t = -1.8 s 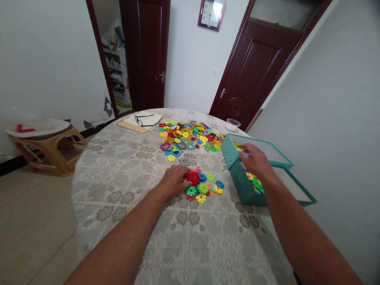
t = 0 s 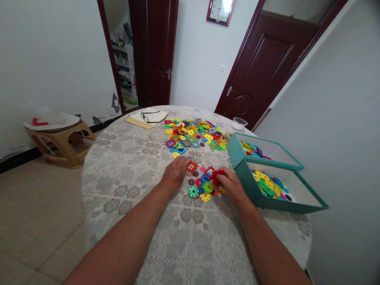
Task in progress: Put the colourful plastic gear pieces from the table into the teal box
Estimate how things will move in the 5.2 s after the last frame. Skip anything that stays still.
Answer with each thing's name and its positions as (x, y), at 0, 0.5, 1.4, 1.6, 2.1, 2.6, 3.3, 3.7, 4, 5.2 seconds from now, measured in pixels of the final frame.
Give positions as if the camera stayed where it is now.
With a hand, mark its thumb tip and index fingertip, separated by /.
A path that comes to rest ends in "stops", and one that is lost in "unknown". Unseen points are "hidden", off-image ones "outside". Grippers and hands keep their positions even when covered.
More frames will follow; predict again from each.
bunch of red gear pieces: (217, 177) (206, 175) (176, 156) (177, 156) (192, 165) (213, 163) (253, 154) hidden hidden hidden
left hand: (189, 163)/(191, 166) (203, 176)/(202, 174) (173, 157)/(174, 151) (175, 158)/(176, 152) (191, 165)/(195, 159) (199, 169)/(200, 162) (200, 199)/(205, 177) (198, 193)/(202, 178) (198, 186)/(199, 178) (193, 171)/(191, 171)
right hand: (217, 176)/(217, 178) (208, 177)/(209, 180) (192, 162)/(189, 153) (191, 164)/(190, 157) (197, 172)/(194, 168) (213, 164)/(213, 162) (248, 157)/(247, 150) (201, 201)/(204, 176) (204, 189)/(203, 177) (261, 177)/(254, 165)

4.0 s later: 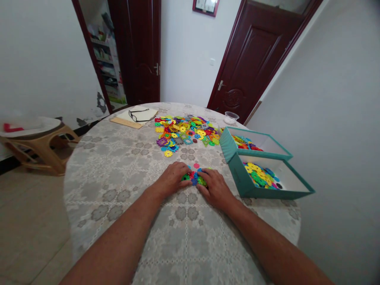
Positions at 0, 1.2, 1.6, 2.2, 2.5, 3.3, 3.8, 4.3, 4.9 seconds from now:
bunch of blue and yellow gears: (220, 181) (220, 181) (220, 181) (220, 179) (221, 182) (219, 183) (218, 183) (205, 181) (203, 177)
left hand: (192, 184)/(193, 175) (186, 168)/(185, 169) (188, 169)/(185, 170) (187, 169)/(185, 170) (187, 169)/(185, 170) (187, 173)/(188, 171) (190, 186)/(192, 174) (194, 184)/(197, 175) (192, 179)/(194, 175)
right hand: (199, 186)/(197, 173) (253, 170)/(246, 158) (219, 183)/(219, 173) (221, 183)/(221, 182) (227, 180)/(223, 180) (225, 180)/(223, 178) (221, 185)/(219, 183) (202, 187)/(201, 170) (206, 180)/(204, 178)

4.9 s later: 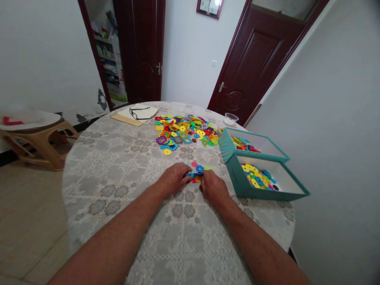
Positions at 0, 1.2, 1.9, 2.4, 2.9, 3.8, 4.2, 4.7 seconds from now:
bunch of red and blue gears: (193, 177) (193, 177) (192, 182) (193, 179) (193, 178) (197, 175) (199, 177) (201, 181)
left hand: (190, 178)/(192, 174) (184, 184)/(192, 175) (184, 186)/(189, 177) (186, 182)/(189, 177) (188, 178)/(190, 174) (192, 173)/(194, 167) (193, 174)/(196, 168) (196, 178)/(203, 168)
right hand: (204, 179)/(202, 177) (262, 167)/(259, 162) (195, 192)/(197, 174) (196, 184)/(199, 181) (198, 183)/(200, 181) (211, 173)/(208, 175) (206, 173)/(200, 174) (200, 178)/(196, 177)

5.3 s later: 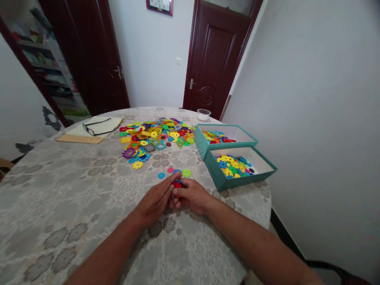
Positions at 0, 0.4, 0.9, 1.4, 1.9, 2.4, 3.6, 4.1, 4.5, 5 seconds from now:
bunch of red and blue gears: (178, 184) (180, 182) (233, 156) (232, 163) hidden hidden hidden hidden hidden hidden
bunch of green and blue gears: hidden hidden (149, 197) (148, 198) (146, 199) (142, 202) (162, 194) (165, 192) (165, 193) (166, 187)
left hand: (174, 186)/(180, 174) (174, 185)/(178, 171) (155, 202)/(158, 185) (147, 205)/(153, 195) (148, 204)/(151, 197) (139, 209)/(142, 200) (161, 202)/(163, 193) (166, 200)/(170, 185) (166, 200)/(171, 191) (165, 192)/(170, 185)
right hand: (171, 191)/(171, 190) (172, 187)/(171, 186) (231, 156)/(230, 154) (227, 160)/(222, 156) (179, 194)/(181, 192) (174, 192)/(170, 189) (172, 193)/(173, 188) (175, 195)/(173, 190) (178, 197)/(176, 193) (170, 188)/(170, 185)

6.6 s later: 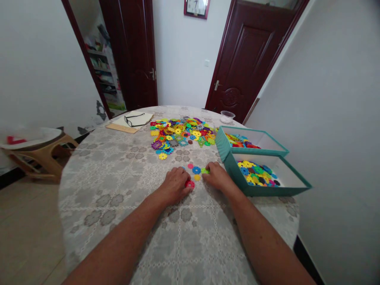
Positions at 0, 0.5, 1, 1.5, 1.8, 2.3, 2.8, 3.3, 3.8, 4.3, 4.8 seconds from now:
bunch of lime, blue and red gears: (203, 171) (204, 170) (200, 169) (202, 170) (200, 177) (193, 176) (246, 155) hidden hidden hidden hidden
small light blue gear: (182, 169) (182, 169) (182, 169) (182, 169) (182, 169) (182, 170) (182, 170) (185, 176) stops
small pink gear: (191, 166) (191, 166) (191, 166) (191, 166) (191, 166) (191, 166) (191, 166) (191, 166) (189, 169) (186, 177) (188, 176)
left hand: (192, 188)/(189, 182) (190, 188)/(189, 183) (188, 187)/(187, 182) (187, 188)/(189, 181) (185, 181)/(187, 178) (188, 179)/(188, 177) (181, 177)/(184, 170) (184, 179)/(186, 176) (183, 180)/(186, 173) (182, 180)/(183, 176) (180, 179)/(182, 176)
right hand: (205, 174)/(207, 170) (204, 172)/(204, 169) (198, 172)/(199, 168) (199, 173)/(197, 165) (198, 181)/(196, 177) (190, 179)/(188, 177) (245, 156)/(245, 152) (198, 171)/(194, 165) (191, 169)/(190, 168) (187, 178)/(184, 174) (188, 180)/(185, 177)

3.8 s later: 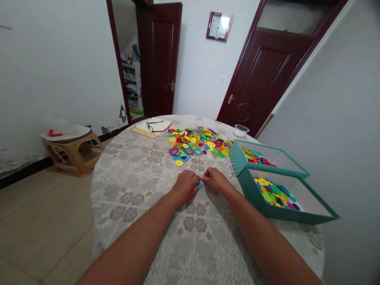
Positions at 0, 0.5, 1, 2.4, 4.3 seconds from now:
small pink gear: (204, 178) (201, 185) (203, 185) hidden hidden
left hand: (198, 188)/(201, 181) (197, 188)/(198, 184) (195, 187)/(197, 184) (195, 182)/(196, 183) (181, 131)/(180, 132)
right hand: (205, 178)/(205, 177) (202, 187)/(199, 183) (202, 189)/(200, 185) (204, 196)/(199, 187) unknown

